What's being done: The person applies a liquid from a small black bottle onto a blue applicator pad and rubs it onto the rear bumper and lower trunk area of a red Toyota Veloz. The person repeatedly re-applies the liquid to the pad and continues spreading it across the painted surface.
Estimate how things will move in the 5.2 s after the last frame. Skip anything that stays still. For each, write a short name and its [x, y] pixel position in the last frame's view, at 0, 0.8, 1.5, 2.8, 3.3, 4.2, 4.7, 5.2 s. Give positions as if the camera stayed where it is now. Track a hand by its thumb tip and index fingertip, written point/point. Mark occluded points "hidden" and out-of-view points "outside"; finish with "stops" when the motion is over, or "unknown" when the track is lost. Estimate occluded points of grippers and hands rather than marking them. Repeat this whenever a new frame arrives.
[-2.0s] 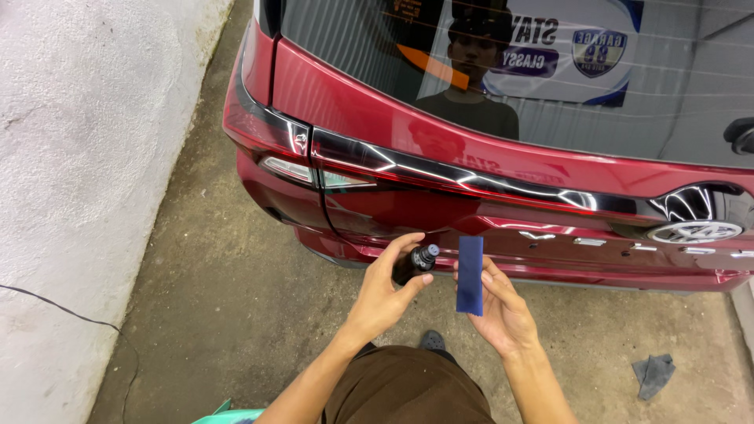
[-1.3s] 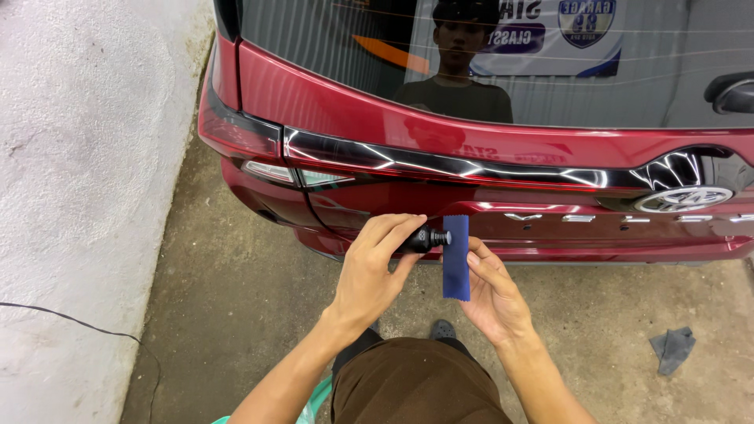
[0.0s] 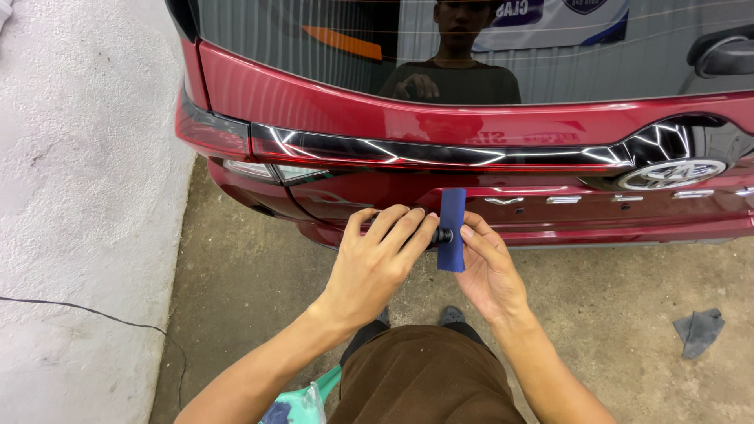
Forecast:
small black bottle: [422, 236] [571, 232] [700, 283] [432, 234] [446, 235] [486, 231] [515, 234] [544, 234]
blue applicator pad: [451, 230] [646, 247] outside [445, 18] [502, 82] [572, 109] [638, 113] [712, 116]
left hand: [411, 249]/[434, 214] [592, 255]/[587, 208] [724, 310]/[700, 259] [454, 252]/[442, 213] [465, 256]/[458, 216] [507, 250]/[500, 210] [537, 253]/[532, 214] [566, 256]/[561, 215]
right hand: [471, 230]/[462, 215] [672, 248]/[641, 227] outside [454, 47]/[445, 28] [516, 95]/[506, 73] [591, 124]/[586, 101] [655, 138]/[650, 117] [720, 143]/[717, 123]

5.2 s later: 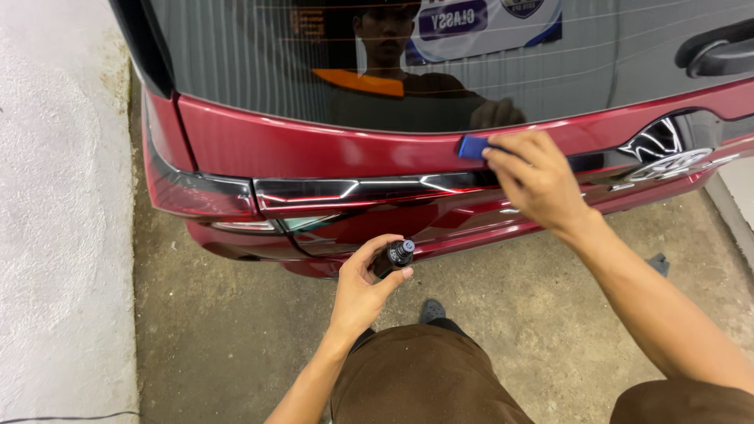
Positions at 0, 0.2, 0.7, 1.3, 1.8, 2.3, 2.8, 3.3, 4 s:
small black bottle: [392, 258] [406, 257] [411, 255] [350, 269] [318, 277] [352, 273] [396, 268] [380, 268] [343, 278]
blue applicator pad: [483, 150] [511, 148] [534, 152] [292, 156] [244, 95] [400, 135] [609, 127] [434, 159] [293, 172]
left hand: [410, 273]/[403, 239] [423, 272]/[417, 238] [429, 271]/[421, 237] [368, 280]/[356, 249] [336, 288]/[322, 258] [370, 285]/[361, 253] [412, 282]/[406, 250] [397, 281]/[389, 250] [360, 291]/[351, 260]
right hand: [493, 168]/[486, 156] [521, 165]/[517, 151] [544, 166]/[541, 151] [315, 174]/[293, 158] [255, 114]/[244, 99] [410, 153]/[402, 138] [611, 138]/[607, 128] [452, 172]/[438, 160] [302, 196]/[288, 173]

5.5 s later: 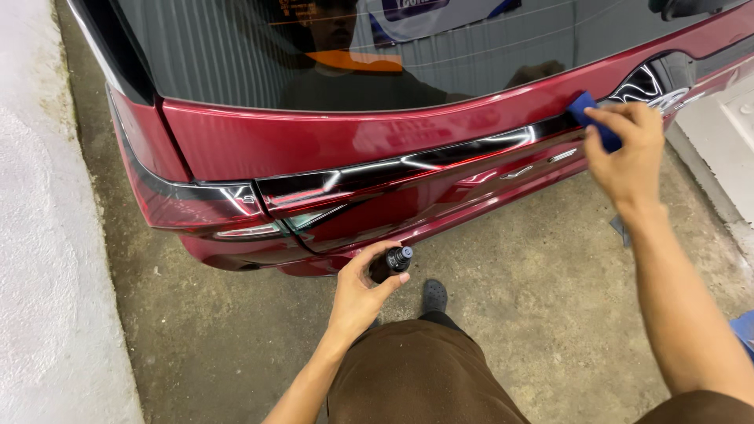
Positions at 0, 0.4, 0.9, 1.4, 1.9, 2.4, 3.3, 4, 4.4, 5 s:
small black bottle: [390, 264] [362, 268] [325, 283] [374, 271] [407, 262] [418, 256] [363, 281] [385, 275] [528, 259] [639, 255]
blue applicator pad: [595, 122] [381, 149] [207, 133] [465, 137] [589, 117] [661, 79] [356, 194] [444, 232] [558, 270] [624, 279]
left hand: [405, 278]/[398, 247] [379, 279]/[369, 250] [344, 290]/[329, 263] [390, 283]/[380, 253] [423, 275]/[416, 245] [433, 270]/[425, 239] [380, 292]/[370, 262] [402, 290]/[395, 256] [530, 275]/[541, 235] [609, 261]/[657, 238]
right hand: [582, 132]/[580, 119] [400, 165]/[379, 152] [224, 155]/[201, 135] [458, 149]/[455, 127] [583, 128]/[586, 112] [661, 91]/[668, 76] [352, 208]/[345, 187] [453, 233]/[446, 215] [577, 270]/[561, 252] [641, 281]/[633, 266]

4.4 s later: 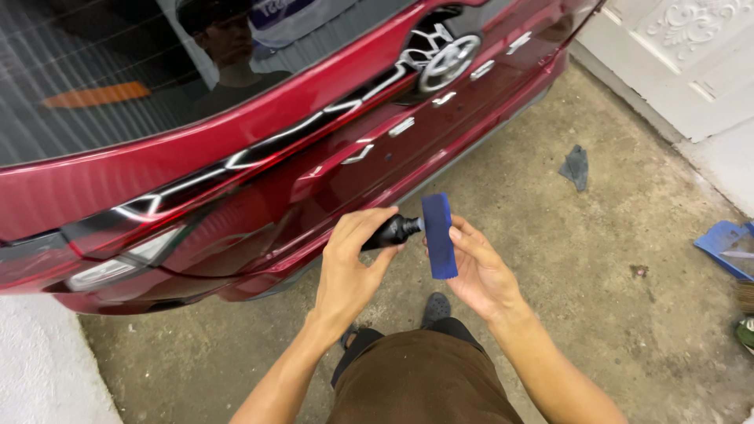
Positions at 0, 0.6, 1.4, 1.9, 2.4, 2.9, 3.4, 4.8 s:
small black bottle: [389, 233] [494, 202] [507, 171] [480, 162] [480, 148] [508, 120] [554, 81] [501, 144]
blue applicator pad: [439, 236] [508, 228] [543, 151] [448, 38] [445, 38] outside outside [425, 70]
left hand: [398, 248]/[392, 207] [471, 216]/[502, 182] [519, 187]/[517, 153] [498, 168]/[483, 147] [497, 154]/[481, 132] [527, 127]/[510, 105] [572, 86]/[553, 67] [519, 145]/[496, 131]
right hand: [454, 231]/[441, 217] [523, 226]/[515, 213] [561, 144]/[544, 136] [453, 52]/[446, 34] [452, 50]/[445, 33] outside outside [441, 86]/[424, 71]

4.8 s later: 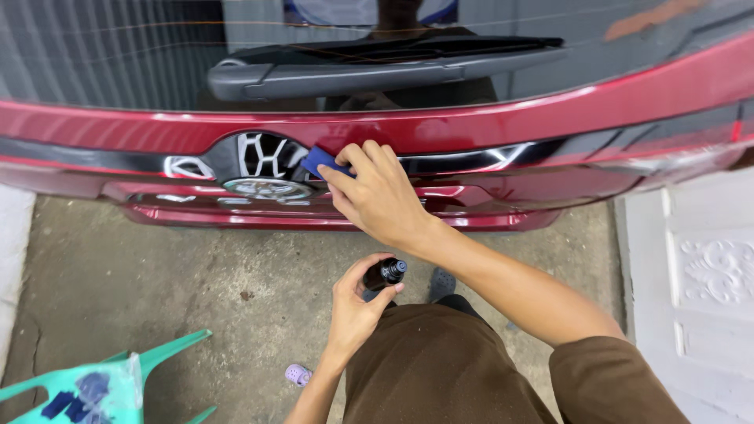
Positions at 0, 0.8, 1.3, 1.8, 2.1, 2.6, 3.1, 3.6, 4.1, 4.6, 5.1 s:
small black bottle: [384, 273] [433, 268] [371, 275] [380, 273] [409, 267] [452, 261] [480, 265] [496, 266] [465, 268] [367, 288] [321, 307]
blue applicator pad: [326, 166] [626, 154] [303, 152] [335, 137] [517, 129] outside outside [680, 72] [620, 101] [340, 141] [242, 154]
left hand: [398, 287]/[391, 257] [445, 283]/[444, 251] [387, 287]/[377, 258] [394, 286]/[387, 257] [422, 282]/[418, 251] [465, 278]/[463, 245] [493, 282]/[489, 250] [508, 283]/[506, 251] [478, 285]/[473, 252] [385, 298]/[374, 269] [337, 318]/[325, 289]
right hand: [335, 191]/[322, 168] [617, 167]/[621, 151] [316, 171]/[300, 155] [344, 155]/[331, 138] [510, 141]/[513, 123] [753, 65]/outside outside [667, 88]/[687, 68] [624, 116]/[627, 101] [353, 158]/[336, 144] [258, 168]/[239, 158]

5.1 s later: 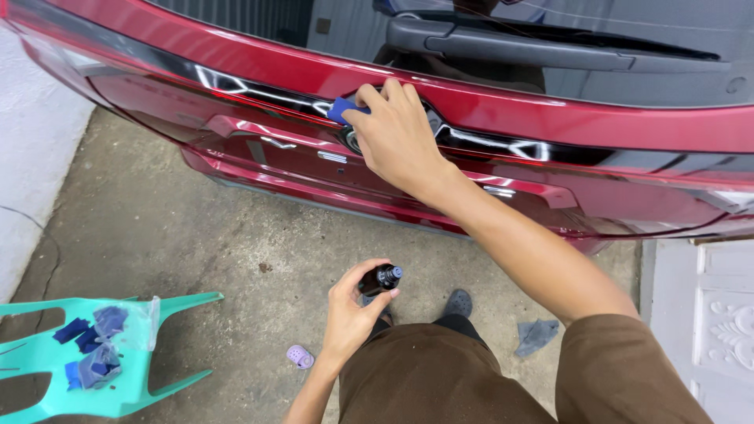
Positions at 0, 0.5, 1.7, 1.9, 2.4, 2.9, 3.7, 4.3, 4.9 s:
small black bottle: [379, 280] [450, 277] [428, 278] [448, 279] [500, 284] [493, 287] [364, 289] [370, 288] [465, 291]
blue applicator pad: [351, 113] [549, 155] [427, 98] [532, 124] outside outside [373, 83] [421, 93] outside
left hand: [393, 293]/[387, 264] [461, 294]/[461, 262] [442, 292]/[438, 263] [460, 294]/[458, 264] [511, 301]/[512, 271] [504, 304]/[503, 273] [379, 301]/[371, 273] [384, 302]/[378, 272] [478, 307]/[477, 276]
right hand: [362, 130]/[348, 116] [546, 169]/[549, 152] [426, 118]/[423, 99] [526, 136]/[529, 119] outside outside [383, 97]/[370, 85] [419, 109]/[417, 89] outside

